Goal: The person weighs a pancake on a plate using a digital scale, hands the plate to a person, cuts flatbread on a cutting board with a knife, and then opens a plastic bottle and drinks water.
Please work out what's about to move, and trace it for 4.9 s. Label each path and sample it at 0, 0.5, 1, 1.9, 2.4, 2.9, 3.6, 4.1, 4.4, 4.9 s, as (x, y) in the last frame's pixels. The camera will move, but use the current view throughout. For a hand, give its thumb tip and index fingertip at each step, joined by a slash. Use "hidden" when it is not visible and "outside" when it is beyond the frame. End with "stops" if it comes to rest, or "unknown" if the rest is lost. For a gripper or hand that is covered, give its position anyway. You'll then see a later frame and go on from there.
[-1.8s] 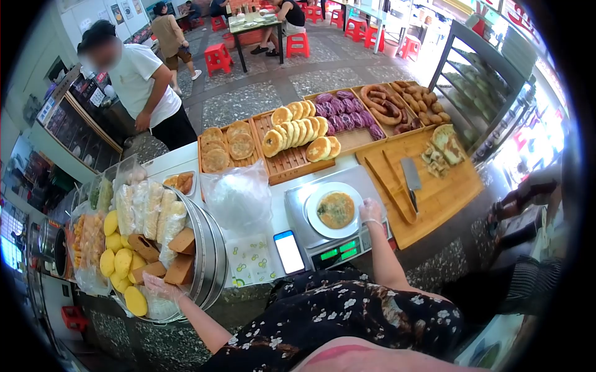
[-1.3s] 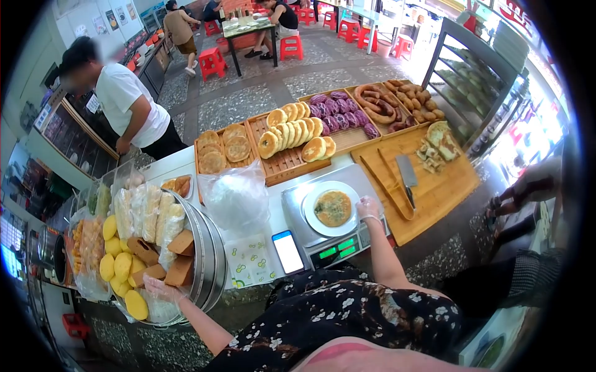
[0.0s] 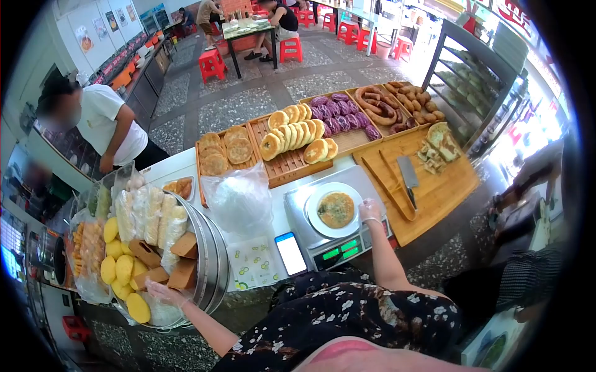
white plate: (335, 210) (335, 210) (335, 210) (441, 228) (482, 207) (505, 194) (517, 167) (523, 160) (520, 157) (507, 151)
green-flecked pancake: (335, 210) (335, 210) (335, 210) (441, 228) (481, 207) (506, 192) (521, 157) hidden hidden hidden
left hand: (151, 282)/(147, 277) (151, 283)/(147, 278) (153, 282)/(148, 277) (447, 206)/(445, 197) (478, 191)/(481, 187) (510, 187)/(508, 182) (522, 154)/(521, 152) (511, 103)/(510, 105) (513, 140)/(512, 142) (500, 159)/(497, 158)
right hand: (361, 204)/(363, 204) (361, 203)/(362, 205) (359, 209)/(361, 209) (453, 236)/(452, 236) (486, 219)/(485, 219) (508, 203)/(508, 203) (521, 175)/(520, 175) (526, 166)/(526, 166) (524, 164)/(523, 164) (512, 155)/(511, 155)

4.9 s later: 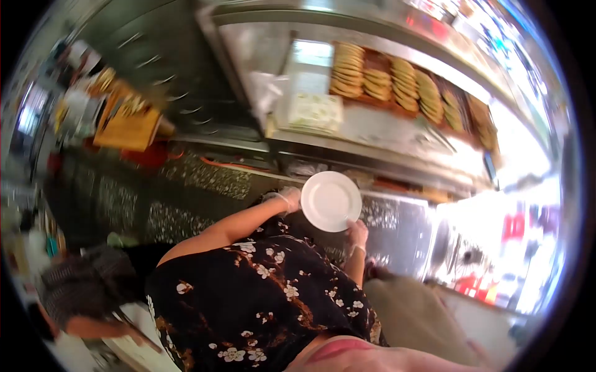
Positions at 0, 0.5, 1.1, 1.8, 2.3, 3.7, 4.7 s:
white plate: (331, 201) (234, 118) hidden hidden hidden hidden hidden
wooden tongs: (90, 145) (90, 145) (90, 145) (90, 145) (90, 145) (111, 151) (125, 139)
left hand: (305, 204)/(302, 199) (221, 236)/(220, 232) (151, 231)/(152, 230) (82, 253)/(86, 238) (50, 213)/(56, 205) (64, 167)/(68, 168) (73, 172)/(76, 171)
right hand: (349, 221)/(348, 221) (277, 129)/(277, 125) outside (80, 256)/(88, 253) (56, 197)/(59, 196) (94, 172)/(93, 163) (113, 161)/(124, 151)

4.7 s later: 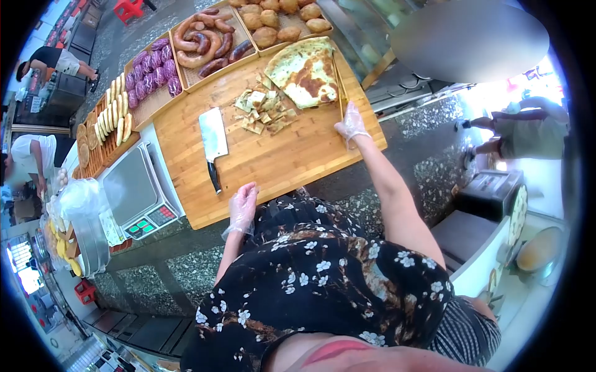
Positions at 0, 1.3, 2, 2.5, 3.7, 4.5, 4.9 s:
wooden tongs: (341, 91) (354, 94) stops
black-handled cleaver: (213, 141) (213, 141) (207, 145) (204, 162) hidden hidden hidden
pile of cut flatbread pieces: (262, 108) (247, 100) (263, 87) stops
left hand: (255, 189)/(253, 185) (232, 220)/(229, 214) (210, 240)/(207, 233) (190, 301)/(187, 295) (163, 343)/(163, 342) outside outside
right hand: (339, 123)/(353, 102) (252, 110)/(250, 101) (205, 188)/(202, 166) (203, 204)/(199, 191) (121, 329)/(121, 329) (151, 359)/(152, 360) (163, 368)/(164, 368)

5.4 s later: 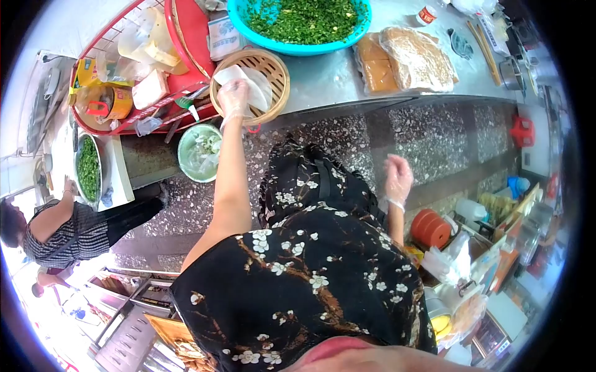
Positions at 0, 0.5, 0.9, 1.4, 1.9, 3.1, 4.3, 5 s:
round white steamer liner: (244, 86) (243, 73) (247, 79) (247, 89) (247, 98) stops
left hand: (242, 82)/(246, 84) (222, 86)/(221, 80) (245, 99)/(230, 88) (396, 142)/(406, 125) (354, 308)/(356, 314) (316, 341)/(318, 341) (309, 335)/(307, 339) (304, 324)/(301, 333)
right hand: (392, 163)/(390, 158) (380, 153)/(379, 149) (376, 152)/(375, 148) (406, 205)/(405, 200) (285, 303)/(286, 303) (313, 345)/(321, 343) (327, 332)/(327, 330) (323, 338)/(324, 330)

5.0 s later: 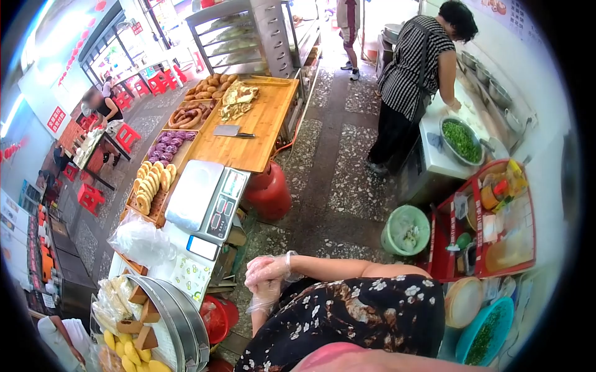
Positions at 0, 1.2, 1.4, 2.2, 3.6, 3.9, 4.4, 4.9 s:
left hand: (283, 272)/(273, 262) (255, 289)/(239, 279) (242, 296)/(225, 288) (187, 291)/(182, 284) (142, 290)/(147, 296) stops
right hand: (251, 284)/(258, 290) (229, 303)/(234, 299) (224, 312)/(229, 307) (178, 299)/(188, 292) (185, 187)/(188, 190) (183, 194)/(185, 197) (222, 145)/(224, 156) (235, 152)/(236, 162)

